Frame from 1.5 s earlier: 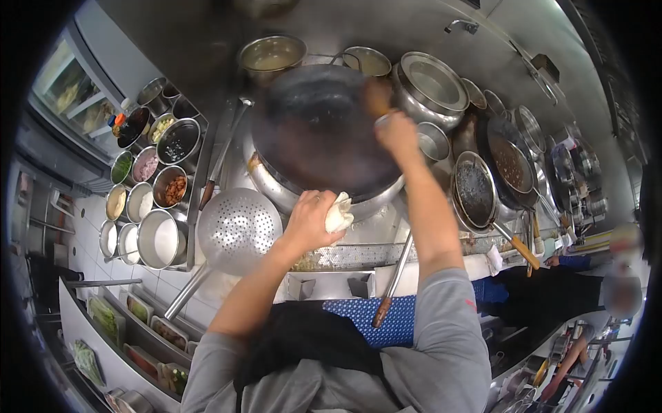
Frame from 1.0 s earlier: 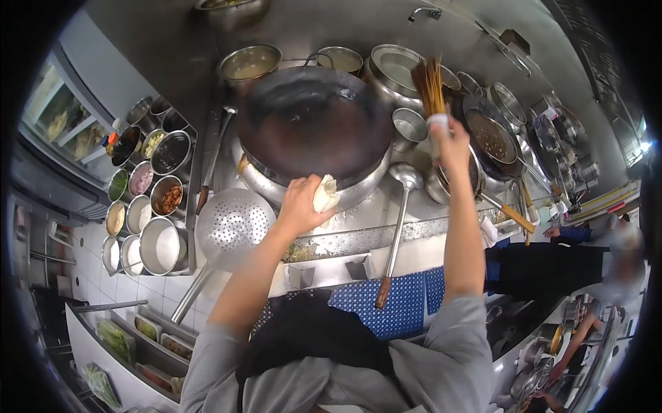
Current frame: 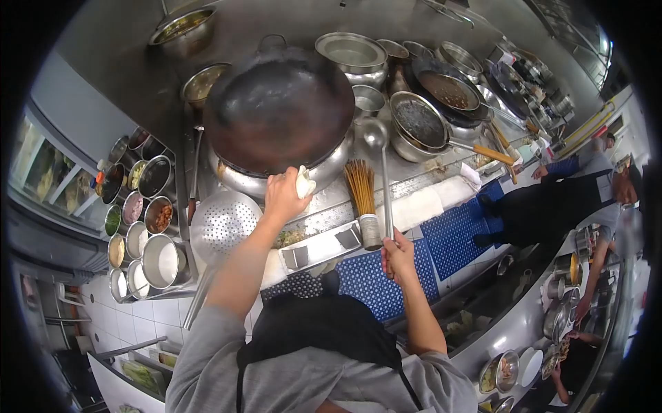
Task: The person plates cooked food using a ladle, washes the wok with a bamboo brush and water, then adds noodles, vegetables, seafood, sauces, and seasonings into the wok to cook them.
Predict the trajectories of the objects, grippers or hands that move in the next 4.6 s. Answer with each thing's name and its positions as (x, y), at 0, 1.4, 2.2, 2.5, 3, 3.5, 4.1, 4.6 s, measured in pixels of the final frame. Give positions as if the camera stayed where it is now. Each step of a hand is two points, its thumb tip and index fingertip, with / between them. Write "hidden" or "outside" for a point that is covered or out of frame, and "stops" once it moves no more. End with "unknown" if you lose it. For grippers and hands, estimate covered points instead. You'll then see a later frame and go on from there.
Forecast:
steel ladle with wooden handle: (386, 186) (210, 30) (191, 27) (254, 60) (323, 126) (385, 186) (377, 212) (377, 212)
crumpled white cloth: (304, 183) (233, 242) (210, 272) (243, 268) (324, 240) (315, 245) stops
left hand: (310, 193)/(297, 177) (241, 245)/(228, 232) (213, 275)/(206, 265) (241, 274)/(238, 253) (322, 253)/(313, 232) (263, 230)/(253, 217) (132, 213)/(132, 201) (132, 207)/(132, 204)
right hand: (386, 239)/(386, 227) (230, 68)/(230, 61) (190, 40)/(189, 44) (270, 78)/(259, 81) (336, 176)/(338, 152) (388, 245)/(395, 221) (411, 261)/(419, 251) (398, 310)/(401, 303)

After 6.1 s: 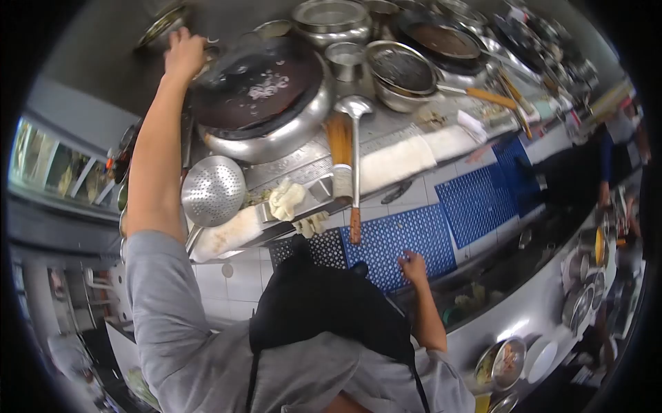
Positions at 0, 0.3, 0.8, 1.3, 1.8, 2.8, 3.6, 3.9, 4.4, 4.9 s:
steel mixing bowl: (509, 362) (509, 362) (509, 362) (511, 362) (495, 284) (250, 51) (311, 52) (464, 175) (534, 318) (534, 318)
steel mixing bowl: hidden hidden (497, 361) (497, 361) (497, 361) (497, 361) (497, 361) (497, 361) (497, 361) (506, 323)
seafood pieces: (508, 362) (508, 362) (508, 362) (510, 359) (493, 281) (267, 81) stops
noodles and chopped vegetables: hidden hidden hidden hidden (498, 360) (498, 360) (498, 360) (498, 360) (498, 360) (504, 324)
left hand: (201, 45)/(192, 40) (229, 42)/(233, 19) (384, 280)/(389, 265) (334, 206)/(340, 208) (356, 222)/(355, 198) (253, 321)/(253, 320) (258, 258)/(255, 251) (281, 252)/(281, 249) (286, 238)/(284, 237) (301, 241)/(302, 237)
right hand: (401, 261)/(406, 252) (416, 262)/(421, 254) (498, 326)/(489, 320) (498, 372)/(497, 369) (490, 314)/(491, 311) (267, 65)/(268, 59) (327, 71)/(328, 83) (464, 208)/(461, 206) (512, 324)/(505, 317) (485, 340)/(489, 339)

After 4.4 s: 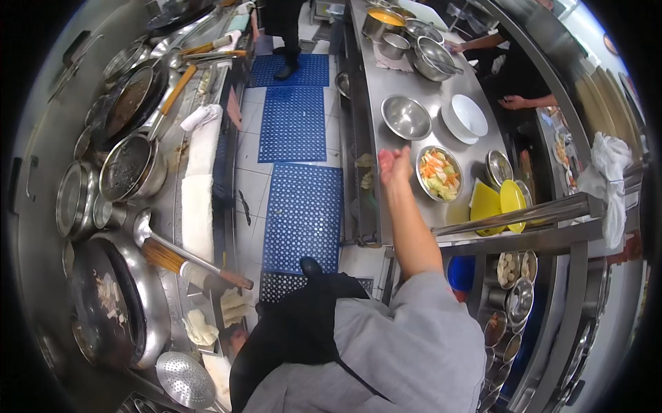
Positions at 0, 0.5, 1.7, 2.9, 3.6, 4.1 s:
steel ladle with wooden handle: (188, 255) (188, 255) (188, 255) (188, 255) (135, 311) outside
steel mixing bowl: (439, 173) (393, 159) (62, 288) hidden hidden hidden
noodles and chopped vegetables: (439, 173) (395, 159) (110, 305) stops
left hand: (246, 331)/(246, 332) (247, 323)/(246, 320) (280, 372)/(278, 372) (253, 356)/(244, 345) outside outside
right hand: (406, 146)/(394, 150) (403, 186)/(406, 180) (75, 275)/(79, 274) (256, 238)/(252, 233) (192, 325)/(197, 321) outside

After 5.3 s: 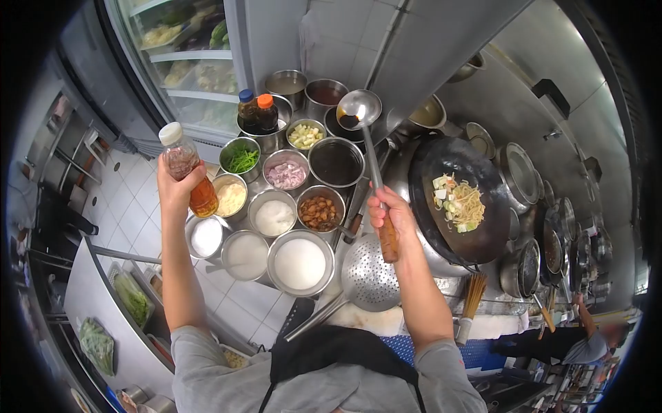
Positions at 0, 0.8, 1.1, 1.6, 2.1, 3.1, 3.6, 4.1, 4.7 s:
steel ladle with wooden handle: (373, 170) (373, 170) (373, 170) (365, 195) (477, 270) (509, 244) (504, 232) (500, 257) (501, 273)
white-capped bottle of amber liquid: (189, 172) (190, 180) (190, 184) (209, 207) (373, 271) (460, 178) (460, 187) (316, 103) (283, 98)
left hand: (200, 168)/(184, 150) (204, 180)/(186, 157) (206, 183)/(186, 160) (223, 210)/(201, 176) (374, 278)/(369, 235) (472, 182)/(476, 168) (457, 205)/(455, 176) (337, 108)/(299, 77) (295, 103)/(272, 91)
right hand: (379, 189)/(377, 187) (374, 190)/(375, 188) (379, 190)/(374, 187) (392, 223)/(370, 215) (495, 296)/(482, 288) (509, 264)/(506, 260) (504, 263)/(509, 248) (491, 300)/(496, 283) (487, 316)/(495, 300)

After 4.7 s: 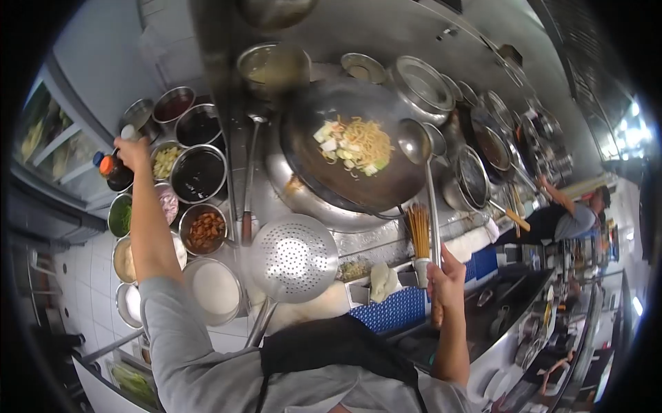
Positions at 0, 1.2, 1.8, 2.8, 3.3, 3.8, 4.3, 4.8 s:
large black wok: (352, 147) (352, 147) (352, 147) (363, 147) (383, 180) (373, 151) (365, 147) (359, 153)
steel ladle with wooden handle: (431, 206) (433, 204) (440, 211) (462, 253) (445, 230) (437, 205) (434, 170) (426, 205)
crumpled white cloth: (382, 281) (388, 320) hidden (379, 210) (402, 265) (383, 238) (380, 212) (380, 212)
white-capped bottle of amber liquid: (130, 139) hidden hidden hidden hidden hidden (118, 147) (118, 147)
noodles and chopped vegetables: (354, 145) (354, 145) (354, 145) (354, 145) (392, 138) (389, 146) (381, 162) (379, 168)
left hand: (143, 137)/(119, 139) (400, 325)/(390, 311) (412, 285)/(405, 280) (378, 199)/(378, 200) (400, 252)/(400, 251) (385, 231)/(382, 227) (383, 203)/(380, 202) (382, 200)/(380, 200)
right hand: (431, 266)/(435, 242) (454, 229)/(448, 211) (467, 245)/(461, 224) (483, 286)/(473, 262) (458, 262)/(457, 234) (449, 238)/(449, 219) (435, 198)/(433, 193) (458, 245)/(452, 220)

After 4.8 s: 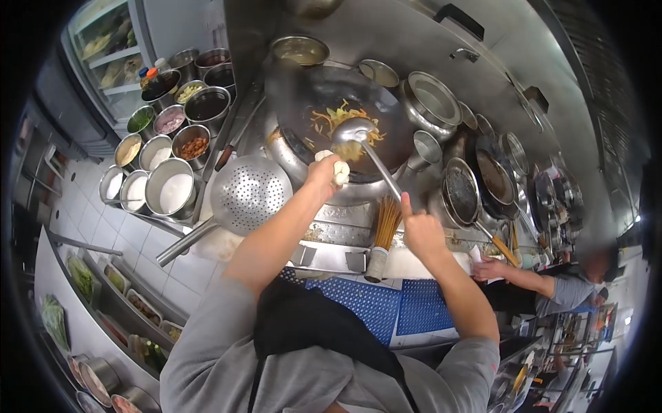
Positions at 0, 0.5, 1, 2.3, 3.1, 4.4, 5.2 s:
steel ladle with wooden handle: (381, 170) (378, 170) (407, 221) (429, 193) (308, 52) (450, 116) (453, 121)
crumpled white cloth: (335, 168) (329, 190) (339, 179) (336, 171) (196, 212) (276, 217) (294, 208)
noodles and chopped vegetables: (344, 129) (363, 125) (352, 137) (338, 130) stops
left hand: (339, 157)/(339, 158) (333, 180)/(332, 178) (342, 166)/(342, 167) (340, 159)/(340, 161) (193, 207)/(210, 200) (287, 210)/(283, 198) (305, 202)/(303, 194)
right hand: (411, 226)/(408, 195) (391, 214)/(399, 192) (432, 265)/(431, 237) (439, 234)/(445, 208) (311, 65)/(312, 66) (445, 142)/(444, 141) (471, 129)/(458, 125)

